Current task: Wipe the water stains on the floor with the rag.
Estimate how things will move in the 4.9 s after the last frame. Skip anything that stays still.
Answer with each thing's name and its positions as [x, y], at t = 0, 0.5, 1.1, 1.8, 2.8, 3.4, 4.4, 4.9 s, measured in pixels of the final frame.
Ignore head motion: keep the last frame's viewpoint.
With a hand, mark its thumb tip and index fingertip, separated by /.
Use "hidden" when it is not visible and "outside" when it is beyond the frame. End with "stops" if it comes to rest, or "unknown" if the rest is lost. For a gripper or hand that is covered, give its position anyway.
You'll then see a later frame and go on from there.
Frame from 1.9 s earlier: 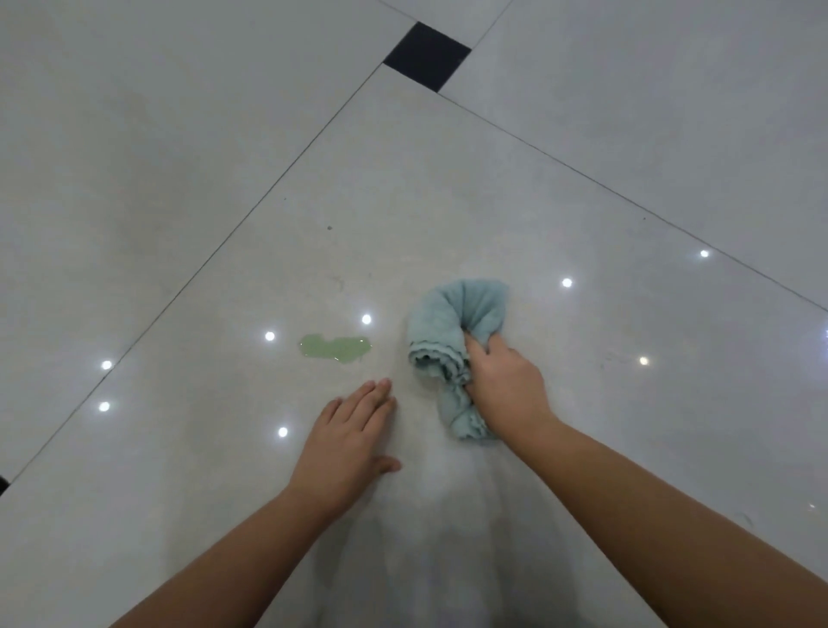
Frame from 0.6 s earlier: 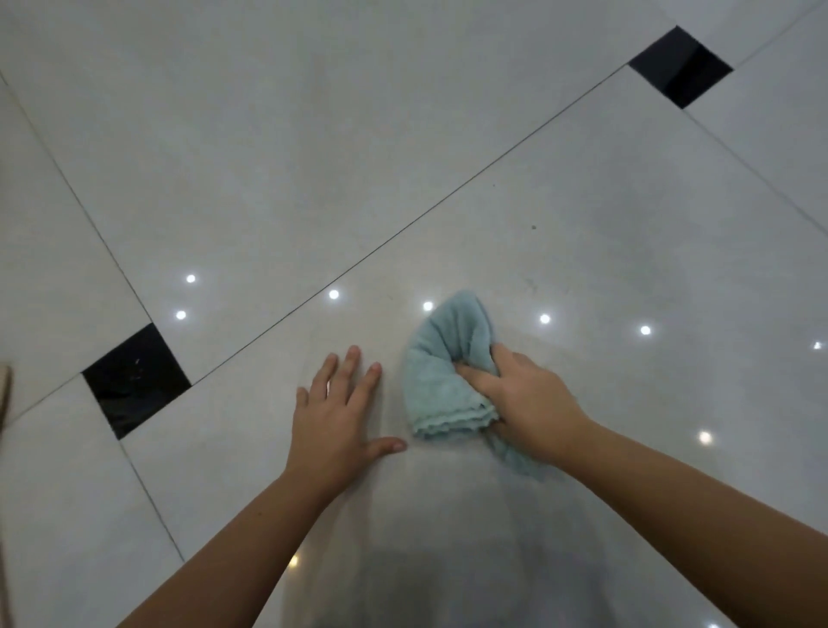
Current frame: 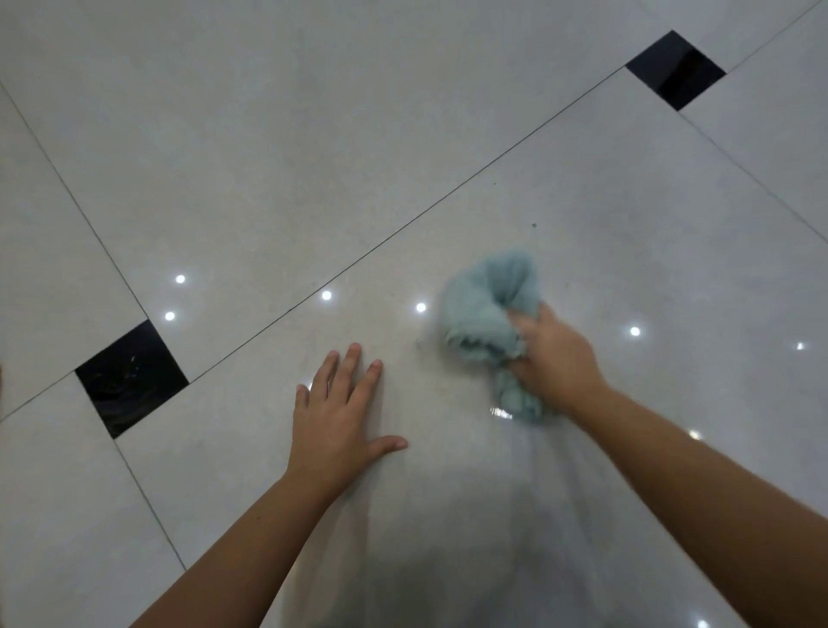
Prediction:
light green rag: [498, 321] [448, 298] [451, 316] [339, 374] [335, 396] [317, 396] [552, 405] [787, 431]
left hand: [408, 439]/[370, 367] [349, 461]/[309, 384] [337, 456]/[307, 387] [303, 439]/[268, 377] [299, 442]/[268, 373] [295, 436]/[268, 373] [478, 538]/[467, 416] [558, 540]/[561, 415]
right hand: [491, 340]/[491, 306] [442, 317]/[445, 277] [448, 339]/[451, 300] [348, 399]/[332, 347] [354, 421]/[350, 366] [342, 410]/[342, 373] [559, 435]/[563, 401] [770, 453]/[787, 430]

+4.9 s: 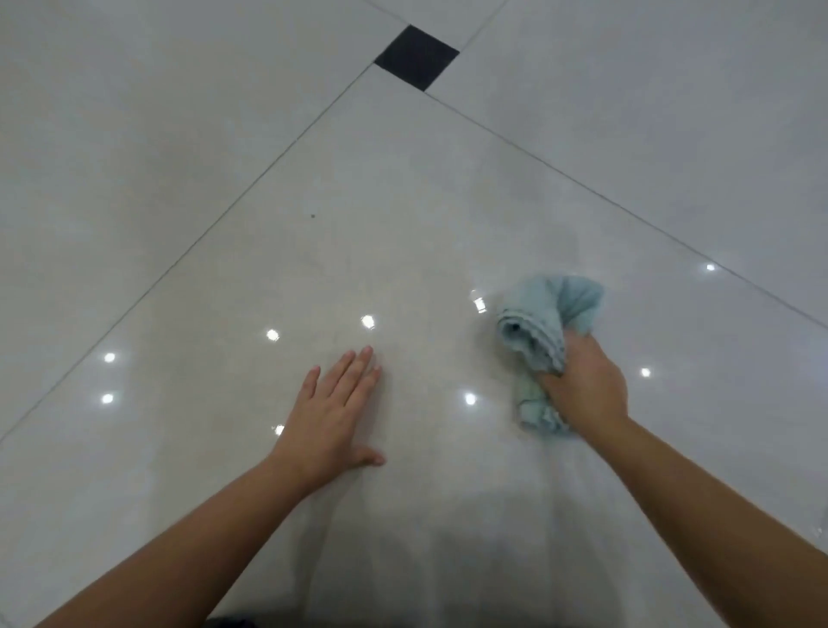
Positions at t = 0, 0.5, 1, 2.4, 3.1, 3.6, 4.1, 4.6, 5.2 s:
light green rag: [546, 337] [659, 355] [658, 360] [223, 421] [139, 316] [190, 313] [437, 325] [456, 609] hidden
left hand: [376, 488]/[368, 377] [389, 485]/[386, 382] [387, 484]/[381, 385] [151, 497]/[66, 434] [76, 553]/[2, 497] [146, 523]/[83, 467] [264, 436]/[216, 409] unknown
right hand: [534, 359]/[551, 336] [639, 371]/[657, 368] [645, 380]/[665, 365] [236, 434]/[235, 401] [143, 334]/[158, 310] [188, 334]/[210, 312] [421, 340]/[437, 329] outside/[442, 445] unknown

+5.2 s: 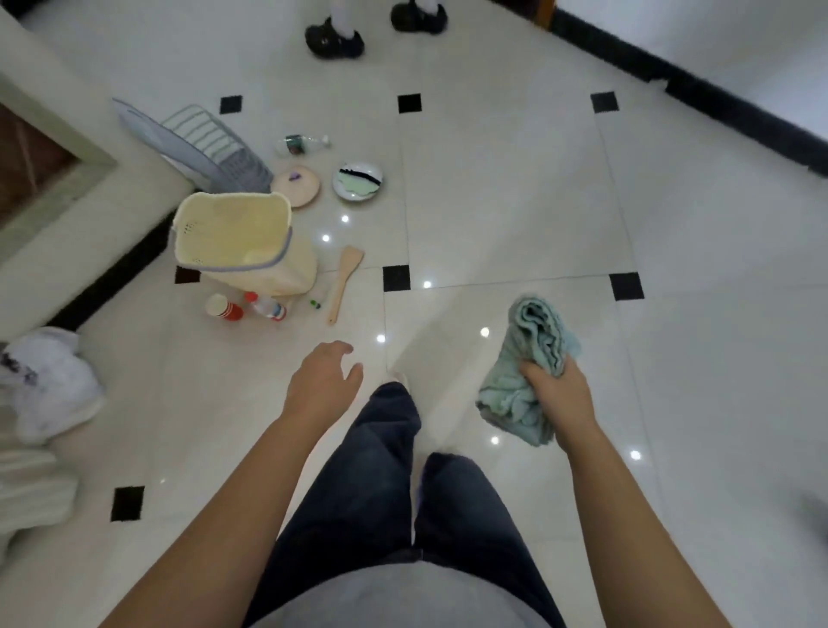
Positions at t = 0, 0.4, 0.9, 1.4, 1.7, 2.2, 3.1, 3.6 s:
light green rag: [527, 366] [413, 402] [132, 561] outside outside outside outside outside
left hand: [358, 358]/[349, 340] [173, 546]/[168, 531] outside outside outside outside outside outside
right hand: [522, 363]/[531, 346] [402, 403]/[405, 396] [103, 579]/[134, 548] outside outside outside outside outside

